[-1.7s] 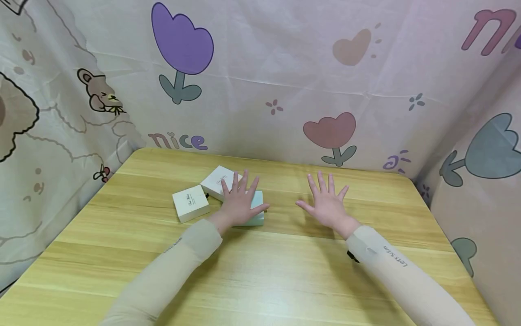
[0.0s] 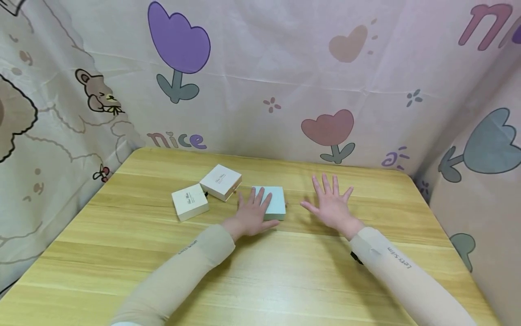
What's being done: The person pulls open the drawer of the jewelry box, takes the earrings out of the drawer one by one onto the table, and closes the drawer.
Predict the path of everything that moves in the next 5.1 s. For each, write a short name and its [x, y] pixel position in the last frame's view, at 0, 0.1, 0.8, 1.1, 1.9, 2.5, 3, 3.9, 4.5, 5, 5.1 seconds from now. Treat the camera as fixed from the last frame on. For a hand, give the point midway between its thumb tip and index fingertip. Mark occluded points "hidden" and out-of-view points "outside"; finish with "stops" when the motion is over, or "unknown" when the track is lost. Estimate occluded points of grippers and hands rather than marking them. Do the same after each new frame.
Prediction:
light blue jewelry box: [269, 203] [272, 203] [275, 205] hidden hidden [280, 207] stops
right hand: [304, 190] [304, 190] [307, 192] [303, 198] [291, 207] [291, 209] [296, 212] [306, 213] [313, 213] stops

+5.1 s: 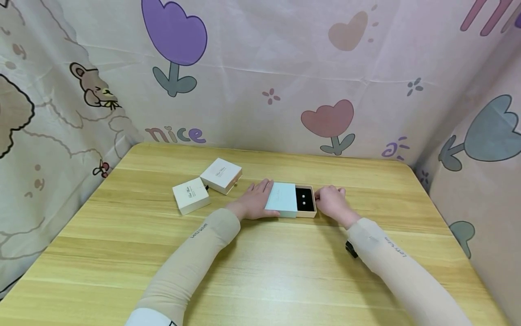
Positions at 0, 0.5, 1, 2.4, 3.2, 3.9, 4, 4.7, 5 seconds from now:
small pearl stud earring: [303, 196] [303, 195] [303, 195] [350, 193] stops
right hand: [315, 205] [300, 194] [297, 197] [348, 195] [351, 184] [311, 191] [304, 196] [300, 205] [301, 205]

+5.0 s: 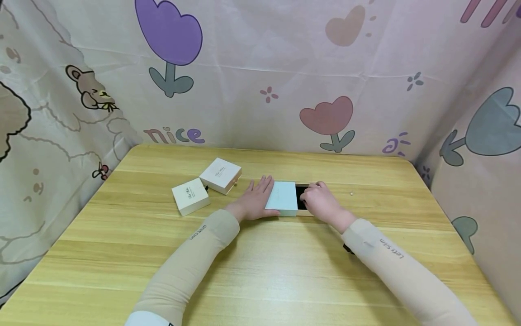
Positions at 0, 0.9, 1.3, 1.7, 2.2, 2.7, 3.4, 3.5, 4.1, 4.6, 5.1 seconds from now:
small pearl stud earring: [304, 200] [327, 180] [337, 183] [339, 188] [339, 188] stops
right hand: [301, 203] [324, 181] [337, 185] [338, 188] [339, 190] [333, 175] [303, 197] [303, 197] [303, 196] [295, 197] [288, 200]

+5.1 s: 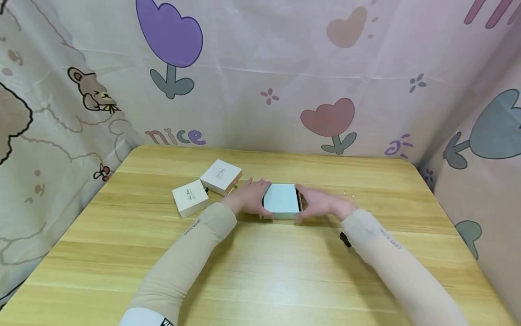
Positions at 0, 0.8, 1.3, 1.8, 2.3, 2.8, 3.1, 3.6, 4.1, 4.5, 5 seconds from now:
light blue jewelry box: [282, 201] [288, 189] [293, 177] stops
pale pink jewelry box: [221, 177] [221, 177] [221, 177] [221, 177] [221, 177] [226, 180] [234, 182] [239, 186] [248, 193] [261, 200] [274, 203]
left hand: [269, 200] [277, 192] [279, 182] [279, 180] [249, 169] [235, 179] [241, 184] [239, 185] [241, 194] [253, 204] [267, 208]
right hand: [289, 202] [292, 193] [297, 180] [297, 178] [307, 174] [312, 175] [315, 178] [314, 180] [310, 183] [311, 188] [312, 192]

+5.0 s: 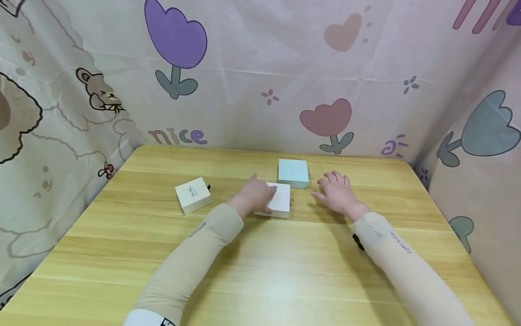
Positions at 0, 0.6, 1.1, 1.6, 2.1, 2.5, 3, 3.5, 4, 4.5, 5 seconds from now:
right hand: [311, 189] [315, 190] [305, 188] [293, 199] [291, 202] [294, 203] [303, 204] [308, 203] [312, 203] stops

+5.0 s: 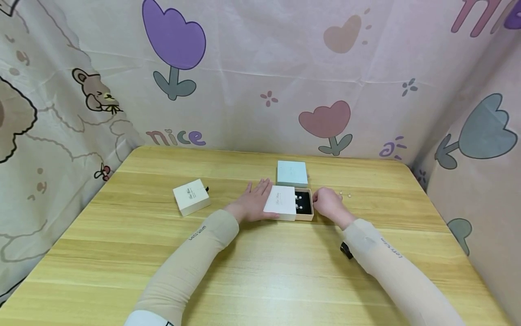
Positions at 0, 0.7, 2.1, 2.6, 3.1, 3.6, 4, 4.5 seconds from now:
pearl drop earring: [298, 197] [299, 198] [300, 196] [301, 193] [316, 185] [347, 185] [354, 192] [353, 194]
right hand: [313, 207] [312, 205] [298, 199] [300, 197] [313, 186] [345, 186] [355, 193] [354, 197]

